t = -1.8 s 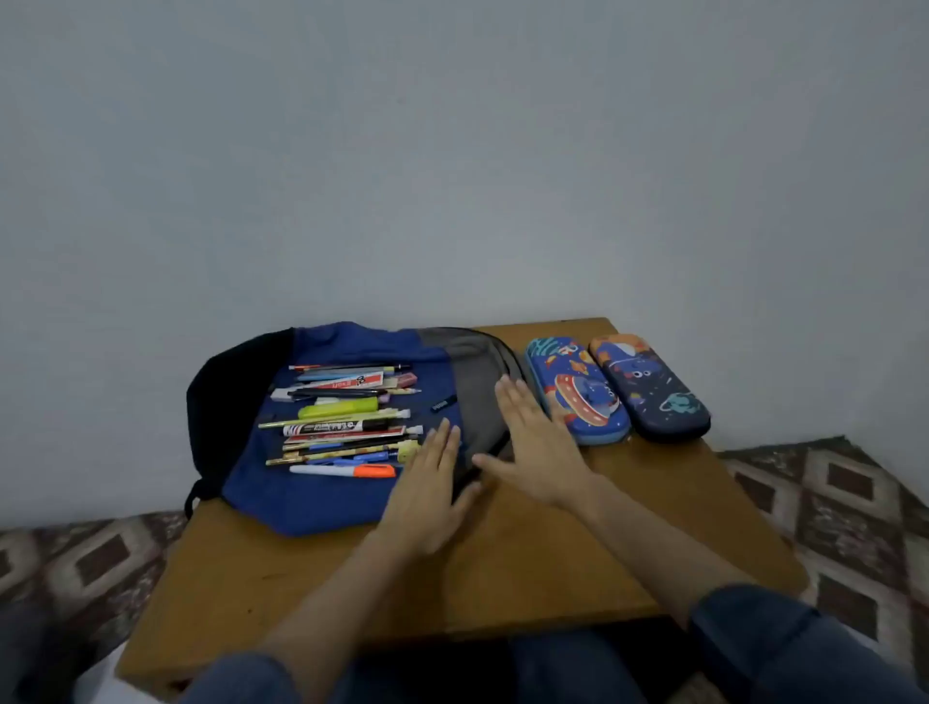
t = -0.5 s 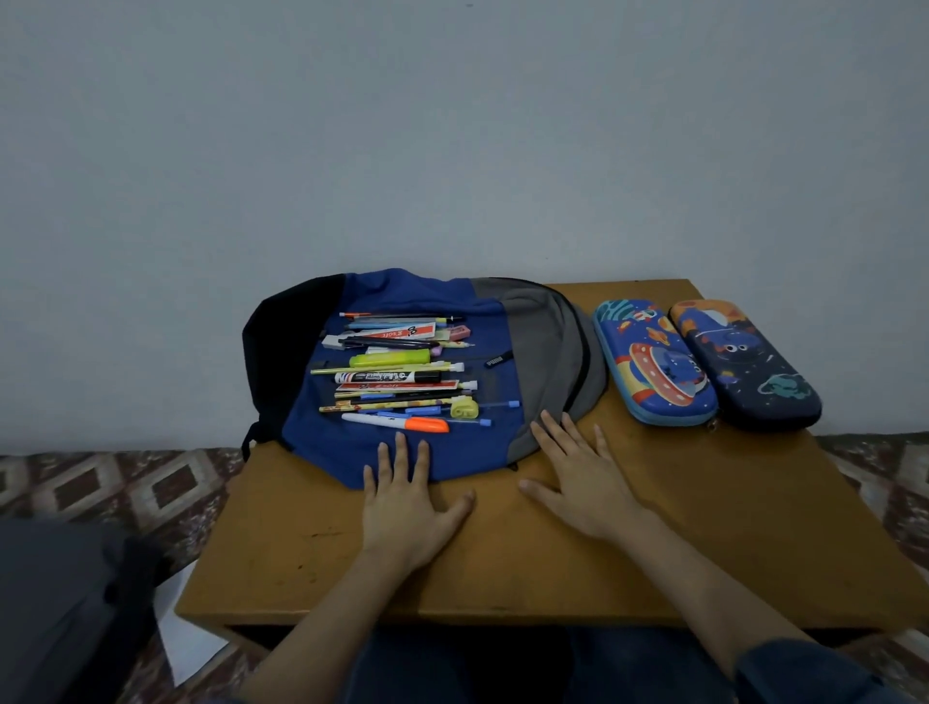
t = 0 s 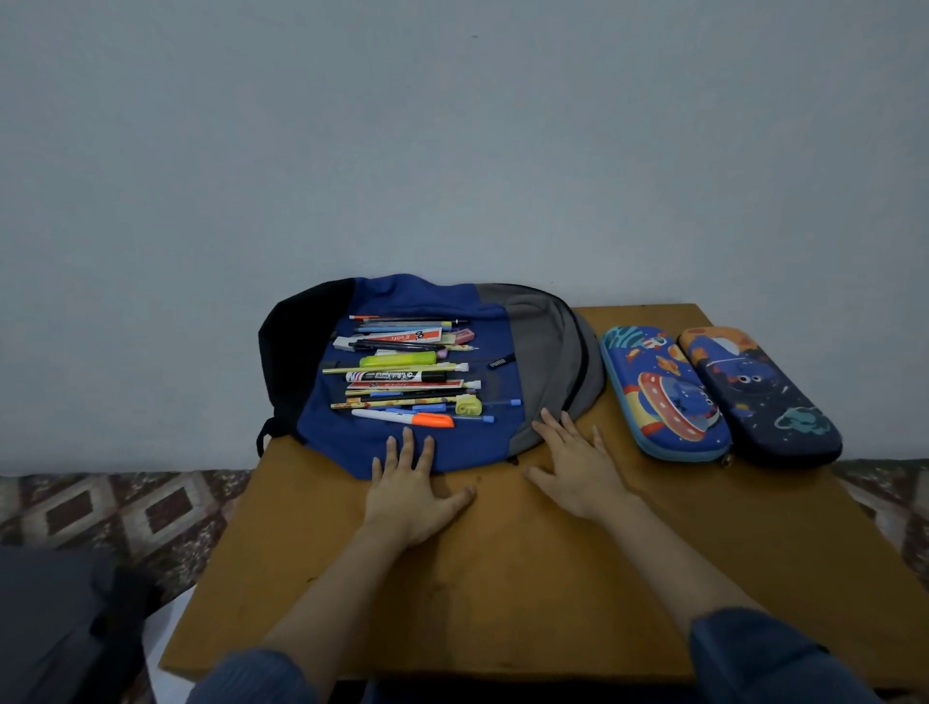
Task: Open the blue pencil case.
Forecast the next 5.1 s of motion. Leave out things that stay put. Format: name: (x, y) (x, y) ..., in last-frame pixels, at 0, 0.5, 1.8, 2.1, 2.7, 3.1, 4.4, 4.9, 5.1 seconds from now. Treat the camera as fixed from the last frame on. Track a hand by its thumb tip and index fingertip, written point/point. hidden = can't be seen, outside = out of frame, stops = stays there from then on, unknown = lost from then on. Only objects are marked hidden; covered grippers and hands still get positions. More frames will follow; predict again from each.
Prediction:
blue space-themed pencil case: (663, 393) (663, 393) (648, 474) (618, 488) (607, 427) (607, 433) (569, 487) (597, 468) (609, 475)
left hand: (473, 481)/(429, 427) (476, 482)/(438, 426) (474, 510)/(450, 458) (473, 514)/(447, 458) (548, 531)/(537, 504) (515, 500)/(519, 511) (463, 457)/(462, 469) (538, 506)/(535, 506) (510, 503)/(510, 507)
right hand: (524, 461)/(532, 414) (604, 402)/(632, 358) (635, 477)/(675, 469) (610, 483)/(631, 488) (596, 435)/(591, 435) (589, 438)/(594, 436) (677, 492)/(585, 474) (620, 448)/(601, 462) (615, 456)/(622, 472)

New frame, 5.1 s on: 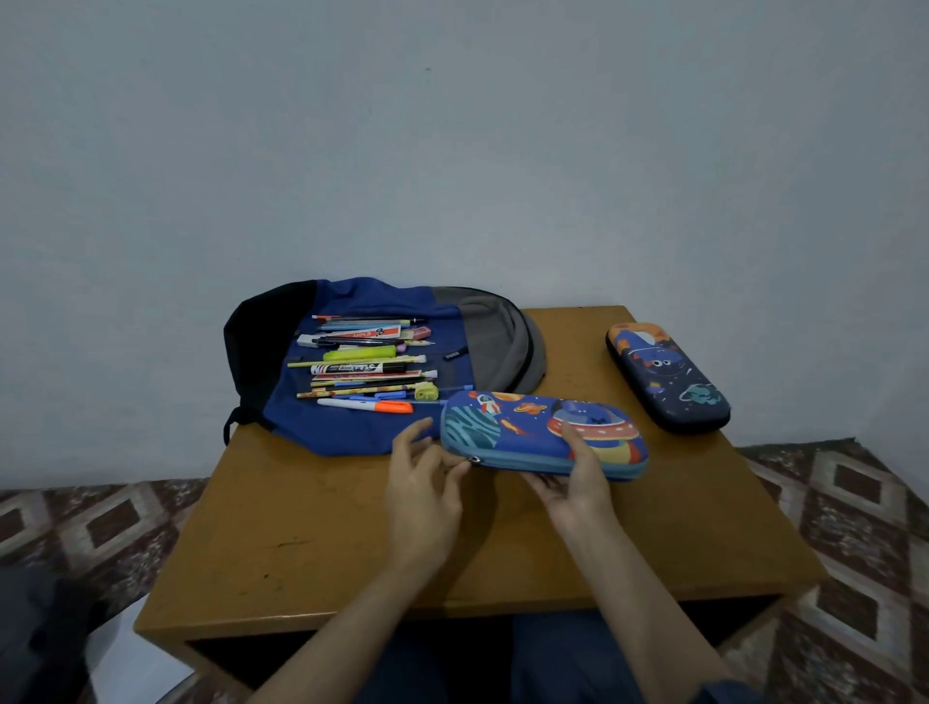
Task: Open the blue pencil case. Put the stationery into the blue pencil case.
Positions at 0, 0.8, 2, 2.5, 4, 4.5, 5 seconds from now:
blue space-themed pencil case: (543, 434) (534, 453) (504, 486) (522, 507) (499, 478) stops
left hand: (462, 462)/(462, 464) (424, 439)/(428, 442) (462, 457)/(461, 435) (424, 475)/(404, 428) (412, 456)/(398, 423) (419, 481)/(414, 445) (417, 480)/(416, 445)
right hand: (548, 420)/(556, 436) (547, 441)/(542, 425) (543, 430)/(527, 454) (585, 475)/(573, 428) (562, 435)/(573, 413) (437, 554)/(440, 487) (426, 560)/(437, 486)

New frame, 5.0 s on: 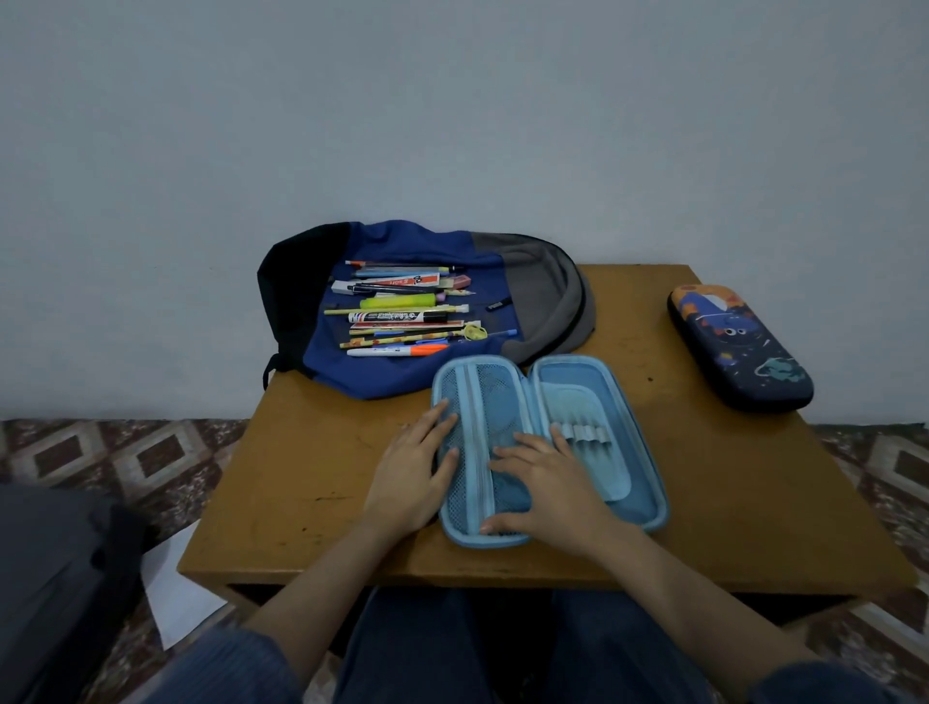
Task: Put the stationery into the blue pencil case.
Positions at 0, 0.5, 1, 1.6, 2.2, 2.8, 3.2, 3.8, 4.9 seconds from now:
left hand: (458, 443)/(458, 407) (456, 442)/(456, 406) (457, 440)/(457, 406) (457, 444)/(459, 409) (457, 443)/(459, 410) (450, 445)/(459, 414) (443, 446)/(457, 414) (442, 442)/(456, 410) (475, 440)/(450, 456)
right hand: (469, 529)/(479, 451) (471, 480)/(494, 464) (470, 415)/(496, 431) (465, 425)/(503, 421) (467, 382)/(497, 394) (459, 374)/(490, 367) (461, 366)/(486, 372) (461, 359)/(489, 371) (462, 464)/(502, 463)

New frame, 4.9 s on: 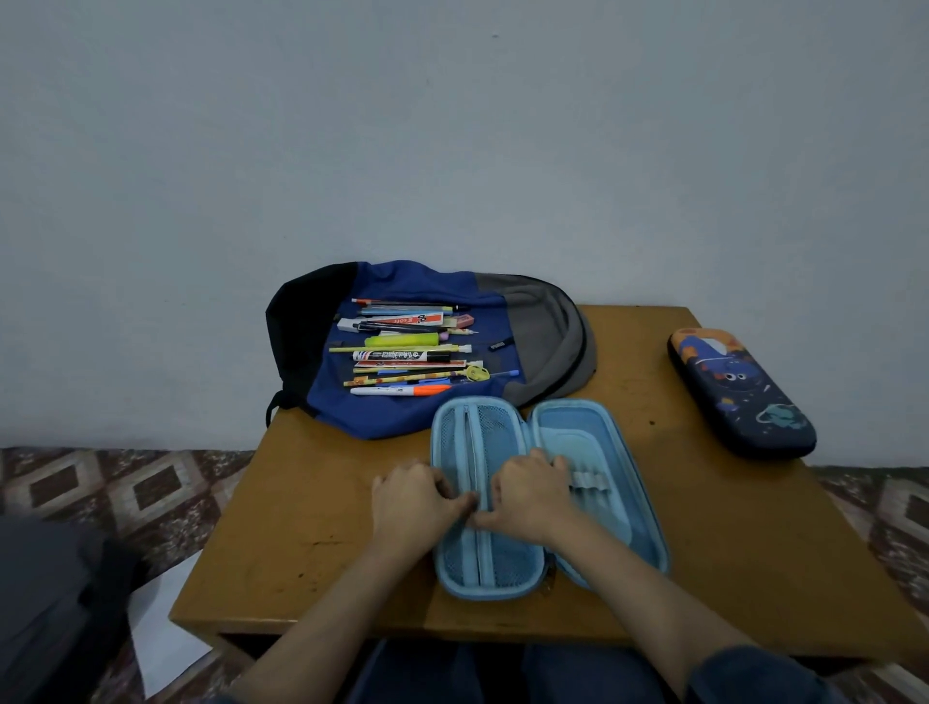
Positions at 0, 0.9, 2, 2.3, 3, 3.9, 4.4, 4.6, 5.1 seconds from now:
blue space-themed pencil case: (544, 496) (535, 498) (531, 504) (522, 498) (521, 499) (521, 501) (520, 502) (521, 499) (519, 491)
yellow patterned pencil with white cap: (411, 377) (411, 377) (411, 377) (411, 377) (411, 377) (414, 379) (405, 377) (400, 366) (387, 379)
left hand: (476, 484)/(451, 500) (440, 471)/(436, 491) (481, 471)/(495, 466) (468, 463)/(480, 462) (376, 384)/(373, 368) (402, 375)/(403, 365) (385, 369)/(391, 366) (369, 365)/(368, 363) (393, 394)/(389, 395)
right hand: (462, 509)/(503, 508) (453, 479)/(481, 475) (512, 464)/(505, 430) (525, 471)/(535, 440) (509, 448)/(506, 406) (505, 450)/(503, 408) stops

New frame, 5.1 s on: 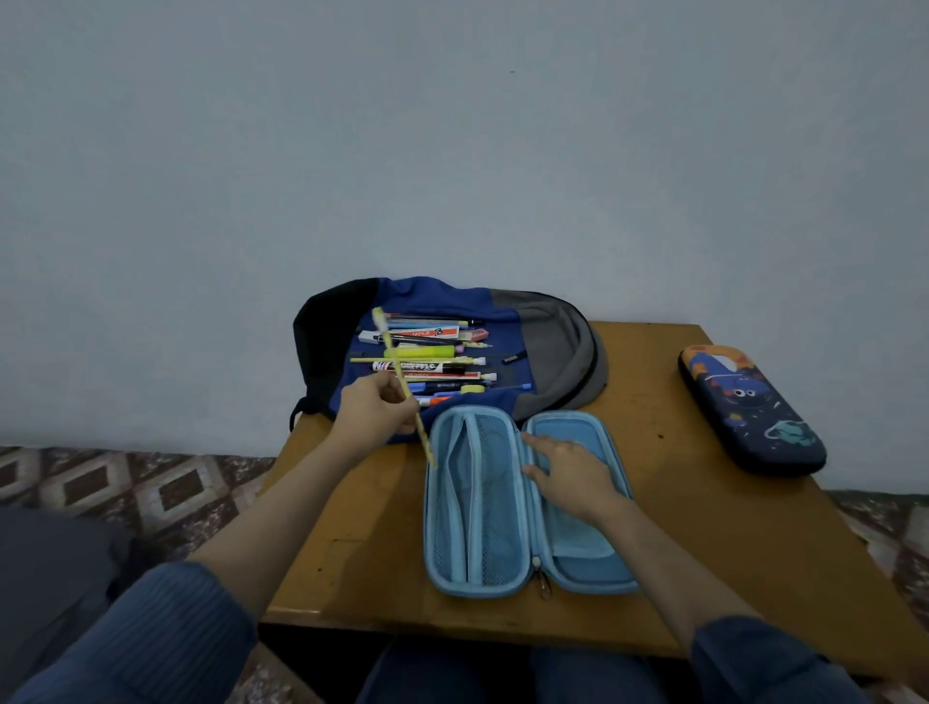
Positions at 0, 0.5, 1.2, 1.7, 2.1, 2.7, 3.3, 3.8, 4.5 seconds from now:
yellow patterned pencil with white cap: (405, 388) (424, 425) (484, 500) (486, 501) (501, 499) (508, 500) stops
left hand: (410, 402)/(407, 402) (437, 440)/(422, 417) (478, 460)/(461, 485) (483, 481)/(474, 492) (491, 483)/(477, 486) (452, 434)/(458, 441) (399, 382)/(398, 383) (406, 365)/(400, 362) (423, 358)/(412, 358)

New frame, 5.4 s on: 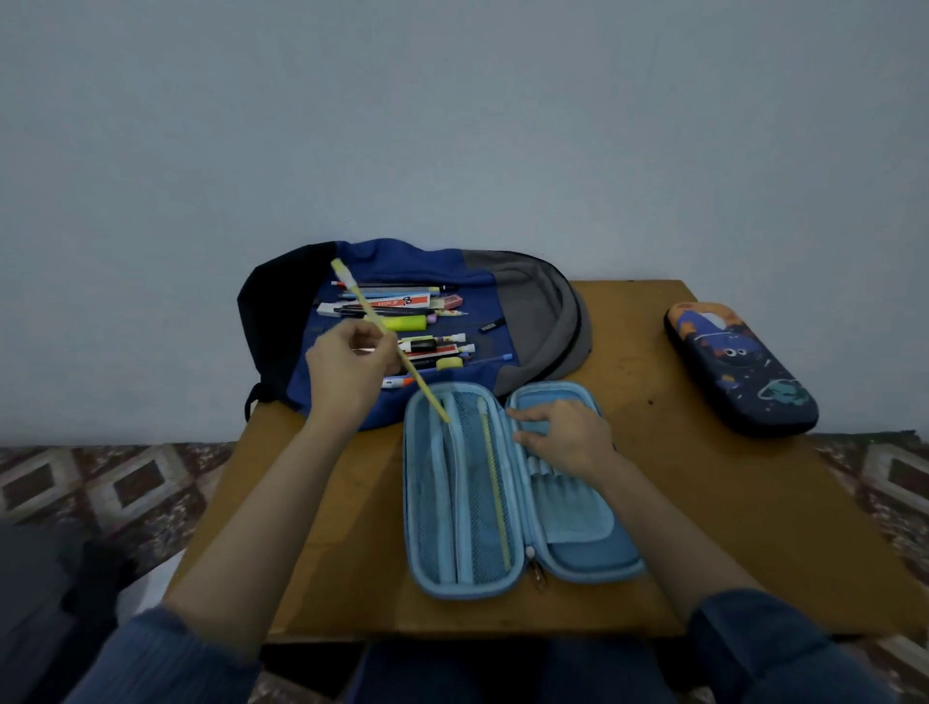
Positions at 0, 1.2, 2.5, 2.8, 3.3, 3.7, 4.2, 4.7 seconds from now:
yellow pencil with pale cap: (392, 343) (468, 489) (487, 493) stops
yellow patterned pencil with white cap: (421, 340) (421, 340) (421, 340) (421, 340) (406, 337) (393, 336) (393, 354) (425, 424)
left hand: (387, 329)/(389, 340) (476, 490)/(460, 506) (441, 425)/(446, 430) (389, 357)/(390, 362) (374, 341)/(377, 335) (375, 333)/(375, 332) (412, 377)/(414, 382) (442, 451)/(432, 433)

